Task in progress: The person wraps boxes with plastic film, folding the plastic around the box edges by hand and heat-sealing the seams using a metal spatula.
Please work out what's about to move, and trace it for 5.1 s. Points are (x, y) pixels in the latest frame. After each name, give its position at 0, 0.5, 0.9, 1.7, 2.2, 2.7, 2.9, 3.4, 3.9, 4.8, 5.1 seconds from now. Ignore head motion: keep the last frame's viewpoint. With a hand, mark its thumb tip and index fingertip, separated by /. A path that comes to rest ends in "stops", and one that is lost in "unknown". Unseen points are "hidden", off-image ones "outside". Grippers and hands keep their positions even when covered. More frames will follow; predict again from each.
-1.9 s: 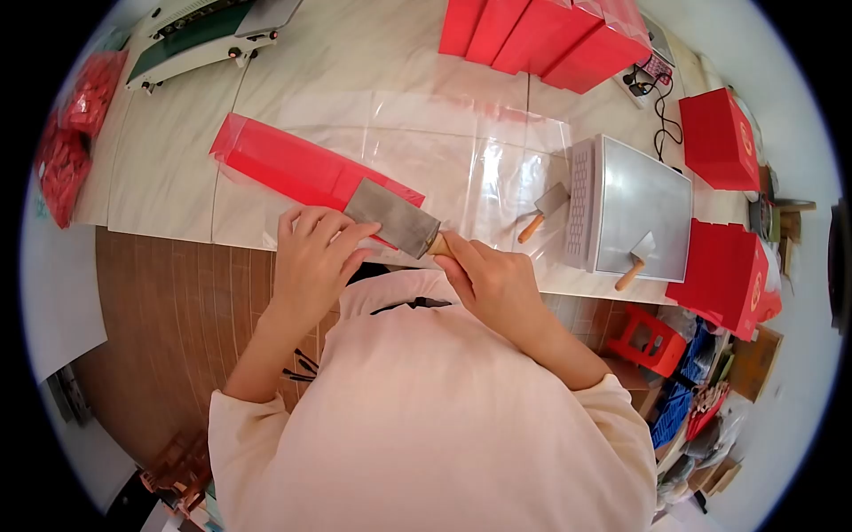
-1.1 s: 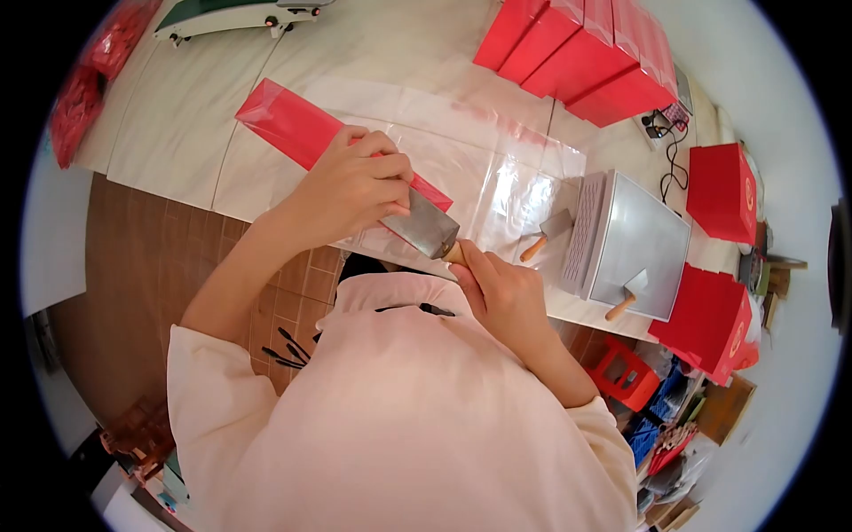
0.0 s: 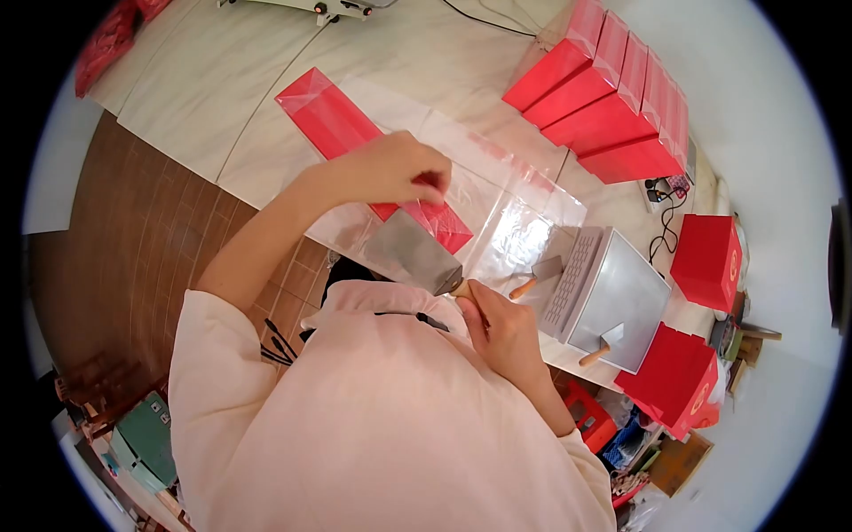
red gift box wrapped in clear film: (370, 160) (378, 170) (355, 161) (347, 151) (326, 142) (325, 154) (330, 156) (320, 141) (326, 156) (367, 158) (397, 171)
metal spatula with wooden handle: (437, 271) (478, 290) (380, 231) (465, 267) (367, 177) (310, 89) (298, 77) (357, 152) (293, 89) (468, 255) (525, 316)
left hand: (436, 206)/(432, 197) (316, 74)/(325, 83) (244, 89)/(282, 84) (256, 69)/(302, 74) (272, 80)/(319, 85) (280, 89)/(319, 97) (279, 88)/(316, 96) (276, 88)/(319, 87) (281, 94)/(320, 102) (299, 85)/(303, 64) (349, 144)/(369, 118)
right hand: (458, 304)/(466, 288) (494, 325)/(503, 309) (403, 262)/(411, 244) (464, 303)/(481, 291) (375, 202)/(382, 186) (310, 91)/(320, 87) (306, 84)/(317, 83) (365, 170)/(380, 169) (295, 96)/(315, 98) (464, 282)/(480, 300) (523, 337)/(526, 348)

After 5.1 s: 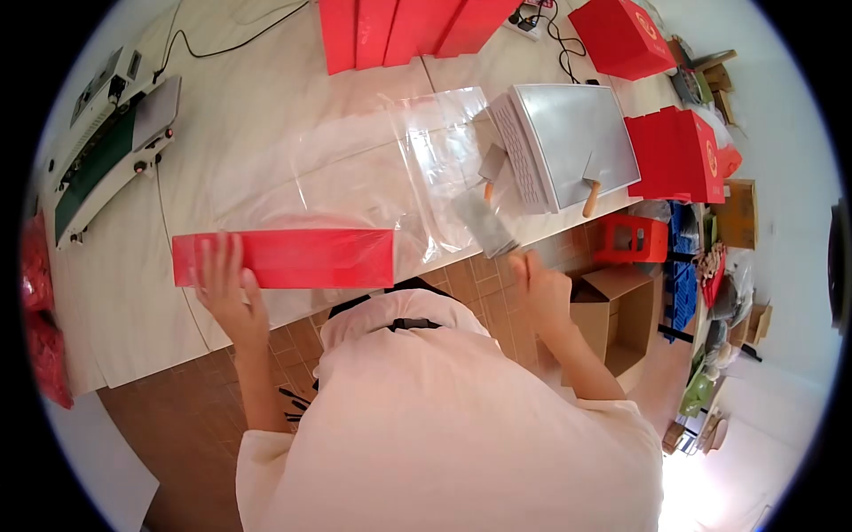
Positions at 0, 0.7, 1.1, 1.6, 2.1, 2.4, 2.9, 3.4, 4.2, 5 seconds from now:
red gift box wrapped in clear film: (286, 259) (410, 269) (410, 269) (299, 293) (228, 194) (209, 243) (294, 263) (314, 254) (379, 217) (367, 219)
metal spatula with wooden handle: (497, 239) (562, 145) stops
left hand: (243, 267)/(235, 235) (358, 306)/(360, 294) (373, 292)/(376, 274) (312, 271)/(333, 246) (195, 259)/(228, 212) (156, 285)/(174, 236) (146, 312)/(158, 258) (188, 299)/(195, 248) (178, 237)/(167, 218) (439, 236)/(427, 237)
right hand: (509, 259)/(521, 263) (558, 158)/(568, 156) (258, 264)/(262, 217) (219, 283)/(199, 236) (331, 329)/(450, 221) (453, 374)/(474, 236) (411, 293)/(413, 220) (399, 243)/(385, 206) (502, 127)/(502, 126) (590, 186)/(598, 193)

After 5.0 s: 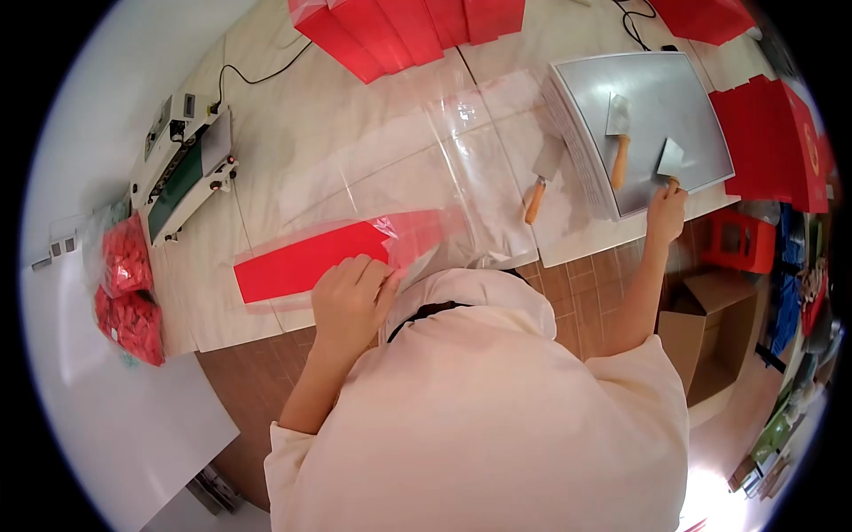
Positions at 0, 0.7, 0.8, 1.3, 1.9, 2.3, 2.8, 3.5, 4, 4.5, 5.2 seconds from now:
red gift box wrapped in clear film: (319, 262) (319, 257) (320, 258) (316, 261) (317, 261) (316, 261) (321, 255) (318, 258) (326, 262) (326, 258) (331, 242)
metal spatula with wooden handle: (671, 176) (494, 216) (489, 222) (455, 234) (408, 250) (409, 247) (468, 253) (409, 232) (400, 231) (668, 134) (659, 167)
left hand: (399, 272)/(383, 274) (379, 232)/(370, 247) (373, 233)/(367, 246) (351, 239)/(344, 249) (374, 292)/(361, 279) (354, 271)/(343, 269) (355, 258)/(346, 257) (322, 224)/(306, 209) (344, 248)/(345, 244) (205, 317)/(201, 305) (243, 261)/(258, 236)
right hand: (662, 185)/(673, 193) (523, 235)/(532, 215) (521, 238)/(526, 219) (488, 244)/(494, 228) (431, 261)/(445, 244) (432, 259)/(443, 239) (488, 268)/(497, 246) (428, 240)/(445, 224) (419, 234)/(444, 221) (676, 144)/(672, 155) (424, 237)/(418, 211)

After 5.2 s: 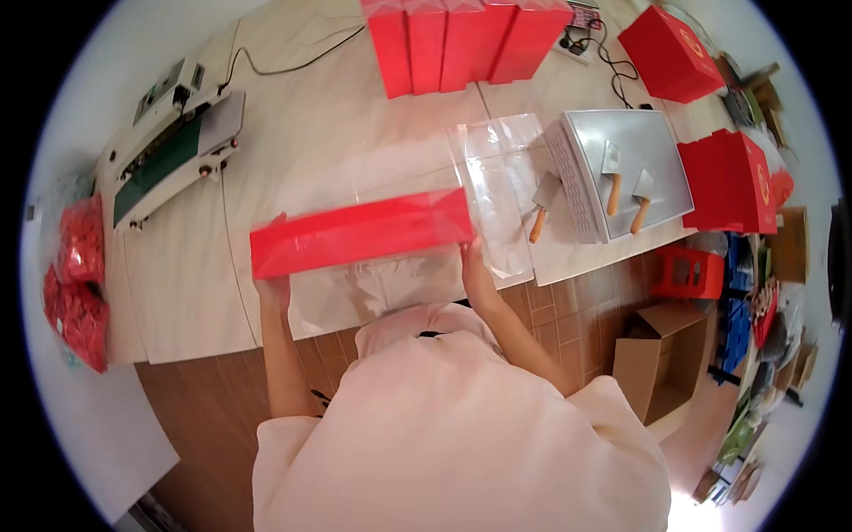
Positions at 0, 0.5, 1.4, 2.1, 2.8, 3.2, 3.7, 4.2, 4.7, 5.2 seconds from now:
red gift box wrapped in clear film: (362, 237) (347, 247) (330, 258) (359, 250) (346, 249) (340, 246) (337, 250) (333, 254) (332, 259) (334, 252)
metal spatula with wooden handle: (614, 174) (614, 174) (614, 174) (601, 170) (494, 255) (462, 235) (503, 240) (476, 223) (466, 236) (461, 254)
left hand: (255, 244)/(274, 220) (374, 349)/(377, 328) (222, 281)/(239, 256) (445, 252)/(430, 257) (397, 233)/(380, 226) (395, 249)/(397, 242) (392, 258)/(396, 248) (394, 272)/(396, 266) (423, 296)/(412, 286) (424, 295)/(414, 280)
right hand: (471, 237)/(454, 217) (339, 129)/(329, 132) (453, 199)/(454, 182) (602, 189)/(609, 189) (529, 264)/(530, 252) (494, 242)/(502, 235) (538, 246)/(533, 233) (512, 225)/(510, 216) (501, 239)/(499, 227) (492, 262)/(492, 248)

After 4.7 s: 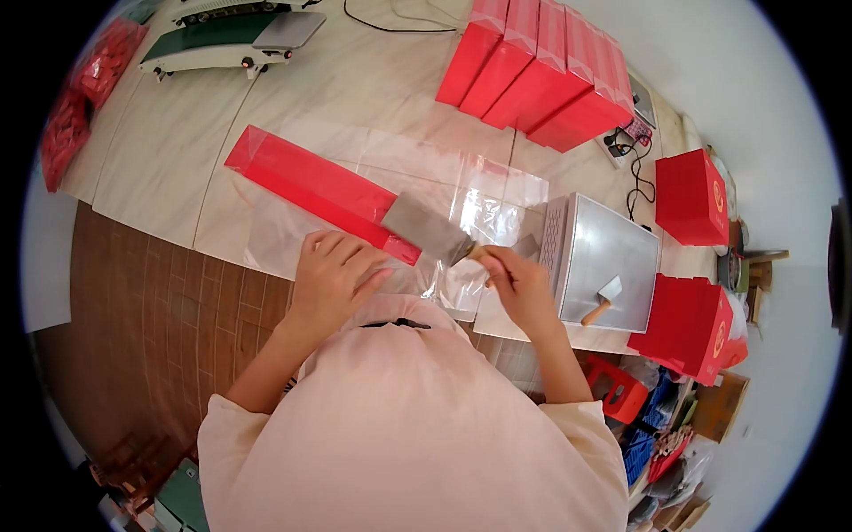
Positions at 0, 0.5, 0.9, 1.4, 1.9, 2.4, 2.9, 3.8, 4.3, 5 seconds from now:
red gift box wrapped in clear film: (322, 194) (327, 189) (329, 190) (329, 185) (327, 180) (323, 185) (330, 192) (312, 188) (331, 194) (302, 192)
metal spatula with wooden handle: (450, 242) (438, 254) (430, 252) (429, 254) (461, 289) (410, 269) (450, 277) (360, 201) (440, 251) (316, 192)
left hand: (384, 274)/(380, 259) (385, 274)/(385, 253) (378, 261)/(397, 243) (387, 239)/(378, 231) (396, 229)/(385, 218) (382, 189)/(374, 182) (347, 137)/(346, 142) (207, 137)/(259, 121) (208, 146)/(257, 127) (213, 145)/(254, 132)
right hand: (480, 260)/(482, 250) (462, 275)/(469, 263) (456, 274)/(462, 261) (452, 281)/(458, 263) (490, 311)/(498, 297) (441, 290)/(455, 284) (471, 302)/(479, 296) (390, 227)/(404, 223) (465, 286)/(477, 291) (344, 208)/(357, 198)

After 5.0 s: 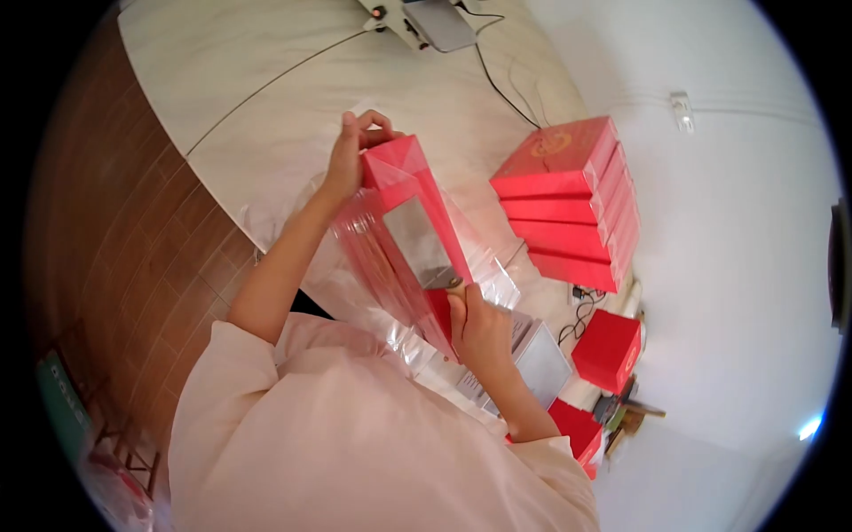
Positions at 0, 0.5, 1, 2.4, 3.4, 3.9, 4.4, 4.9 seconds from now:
red gift box wrapped in clear film: (406, 246) (404, 257) (405, 248) (358, 217) (413, 240) (535, 170) (552, 137) (555, 125)
metal spatula with wooden handle: (434, 269) (389, 142) (433, 260) (511, 380) (523, 382) stops
left hand: (343, 109)/(386, 131) (349, 114)/(381, 135) (355, 112)/(366, 139) (346, 99)/(372, 106) (305, 163)/(300, 146) (292, 160)/(293, 133) (297, 155)/(299, 139) (384, 117)/(386, 90)
right hand: (447, 297)/(459, 294) (405, 170)/(429, 181) (448, 295)/(456, 292) (511, 395)/(504, 402) (420, 276)/(460, 219) (579, 148)/(603, 146) (580, 111)/(601, 115) (403, 163)/(432, 153)

